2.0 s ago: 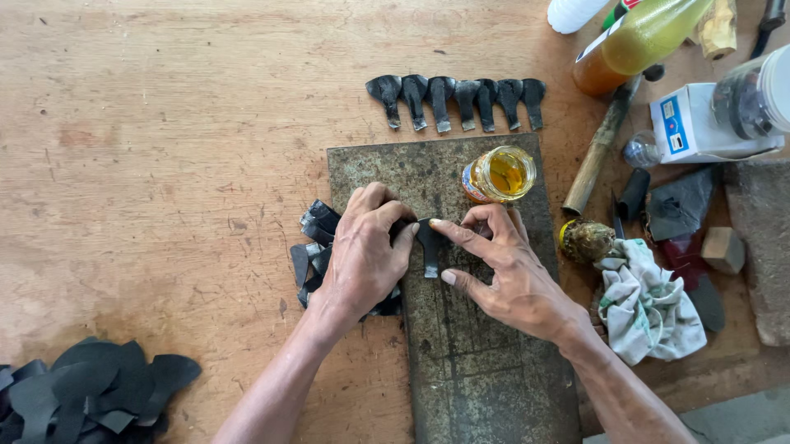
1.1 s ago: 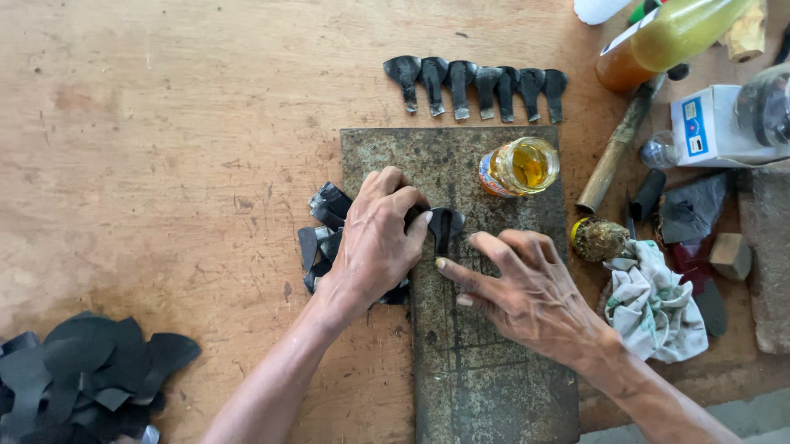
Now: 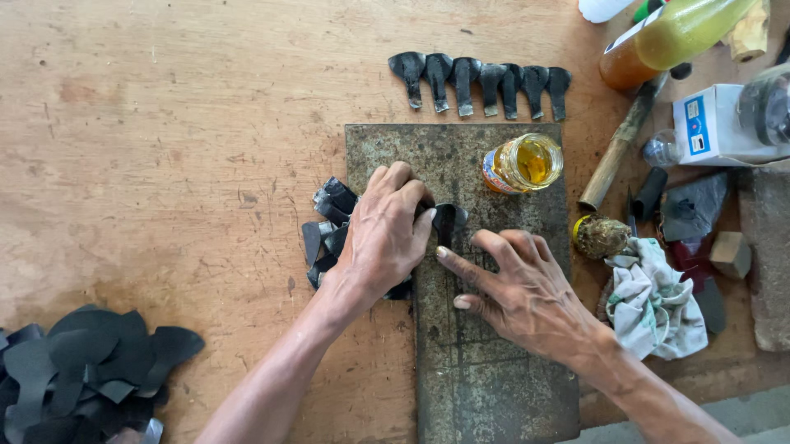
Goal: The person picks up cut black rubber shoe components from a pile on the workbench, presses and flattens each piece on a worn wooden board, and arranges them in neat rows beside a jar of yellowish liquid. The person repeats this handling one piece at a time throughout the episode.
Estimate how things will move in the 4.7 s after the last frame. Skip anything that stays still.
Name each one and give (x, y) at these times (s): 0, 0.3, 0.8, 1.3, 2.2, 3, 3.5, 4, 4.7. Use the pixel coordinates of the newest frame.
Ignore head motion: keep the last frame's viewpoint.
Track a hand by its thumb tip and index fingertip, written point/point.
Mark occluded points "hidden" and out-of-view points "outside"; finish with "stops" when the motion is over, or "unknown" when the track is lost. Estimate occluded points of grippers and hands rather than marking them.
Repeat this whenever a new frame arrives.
black paddle-shaped rubber piece: (448, 222) (450, 227) (386, 86) (385, 75) stops
left hand: (432, 214)/(423, 205) (437, 219)/(430, 211) (364, 67)/(362, 66) (363, 58)/(363, 53) (394, 283)/(410, 267) (451, 222)/(450, 223) (450, 237)/(454, 215) stops
right hand: (459, 305)/(442, 254) (469, 315)/(457, 267) (490, 306)/(485, 261) (498, 309)/(491, 269) (537, 245)/(541, 173) (552, 237)/(562, 181) (493, 292)/(484, 241) (483, 302)/(463, 262) (499, 303)/(465, 273)

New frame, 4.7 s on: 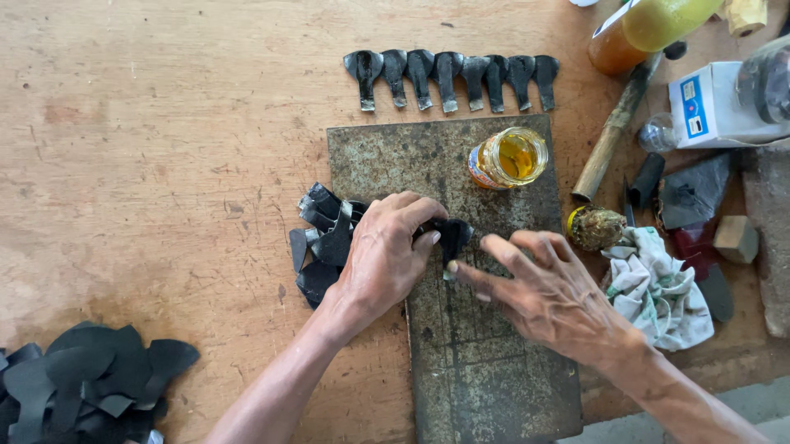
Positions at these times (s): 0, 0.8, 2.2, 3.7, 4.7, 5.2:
black paddle-shaped rubber piece: (452, 241) (449, 241) (371, 140) (338, 75) stops
left hand: (436, 236)/(440, 216) (437, 235)/(435, 202) (341, 142)/(346, 116) (375, 250)/(365, 222) (436, 244)/(453, 216) (429, 229)/(442, 207)
right hand: (492, 302)/(453, 273) (481, 268)/(457, 230) (493, 324)/(485, 286) (520, 225)/(519, 163) (573, 231)/(610, 178) (484, 306)/(474, 243)

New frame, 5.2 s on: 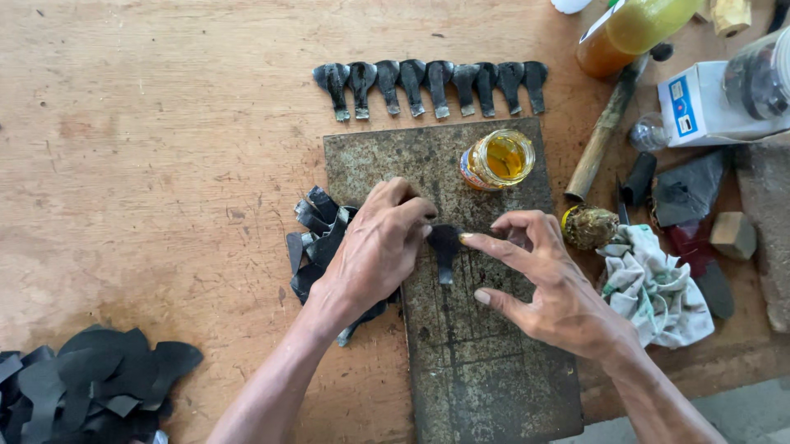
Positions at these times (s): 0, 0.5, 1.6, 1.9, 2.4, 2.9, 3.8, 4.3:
left hand: (422, 230)/(434, 208) (429, 245)/(437, 221) (428, 234)/(418, 209) (430, 235)/(419, 207) (430, 234)/(420, 208) (428, 233)/(419, 210) (349, 175)/(365, 158) (280, 83)/(279, 57)
right hand: (478, 304)/(466, 242) (468, 302)/(444, 257) (470, 314)/(443, 276) (466, 288)/(443, 244) (462, 297)/(446, 254) (472, 325)/(445, 284) (467, 323)/(455, 285) (433, 319)/(419, 276)

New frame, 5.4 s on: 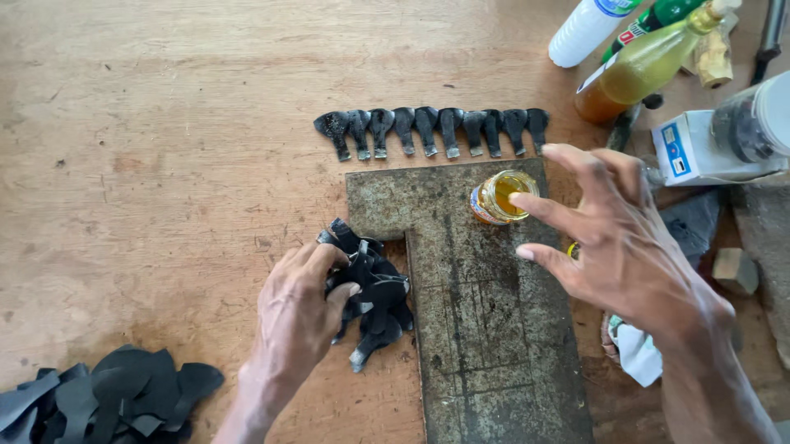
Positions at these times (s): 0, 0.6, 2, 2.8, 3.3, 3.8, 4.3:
left hand: (354, 289)/(339, 261) (380, 290)/(378, 266) (443, 279)/(444, 255) (442, 265)/(432, 248) stops
right hand: (522, 268)/(522, 204) (524, 252)/(528, 199) (473, 328)/(457, 270) (478, 336)/(455, 306) (478, 346)/(452, 307) (473, 325)/(460, 286) (471, 338)/(452, 288)

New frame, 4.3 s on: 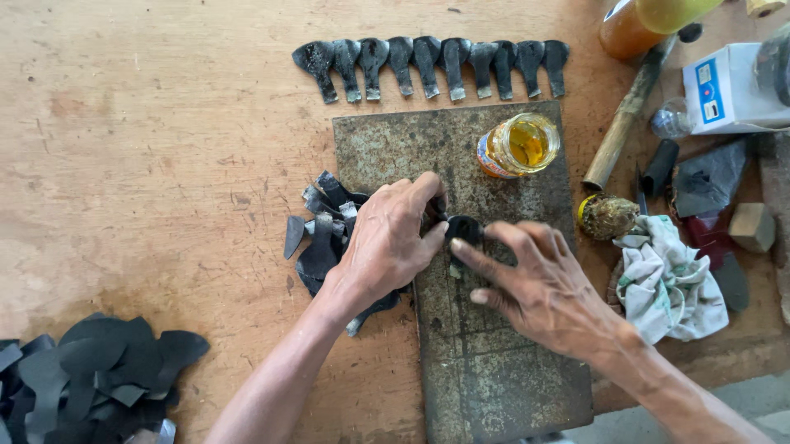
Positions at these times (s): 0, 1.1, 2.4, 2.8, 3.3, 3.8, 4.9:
left hand: (446, 225)/(433, 202) (445, 226)/(448, 207) (258, 58)/(261, 52) (261, 98)/(268, 69) (392, 272)/(400, 259) (436, 295)/(463, 270) (447, 230)/(442, 201)
right hand: (474, 302)/(454, 250) (473, 307)/(454, 257) (448, 301)/(432, 270) (468, 309)/(453, 277) (535, 236)/(547, 172) (509, 213)/(514, 161) (482, 300)/(470, 240)

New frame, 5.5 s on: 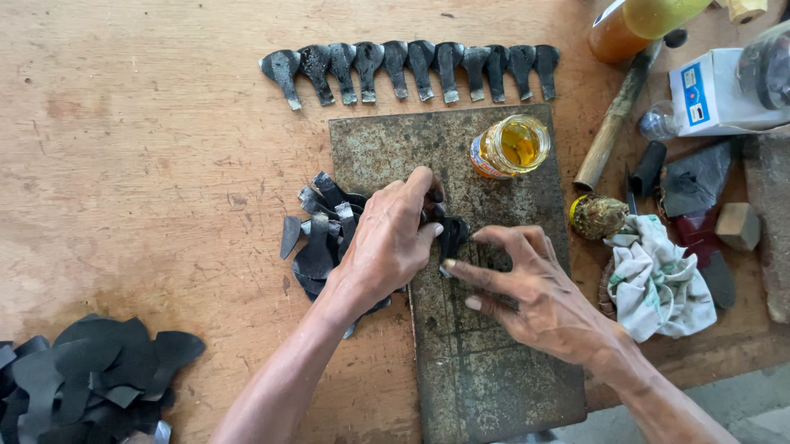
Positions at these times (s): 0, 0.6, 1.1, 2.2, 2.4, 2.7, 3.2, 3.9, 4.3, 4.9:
right hand: (471, 311)/(445, 270) (513, 289)/(453, 271) (481, 274)/(452, 236) (517, 292)/(450, 271) (510, 291)/(451, 269) (512, 292)/(449, 268) (475, 285)/(453, 236) (478, 297)/(450, 253) (472, 297)/(448, 252) (469, 281)/(450, 233)

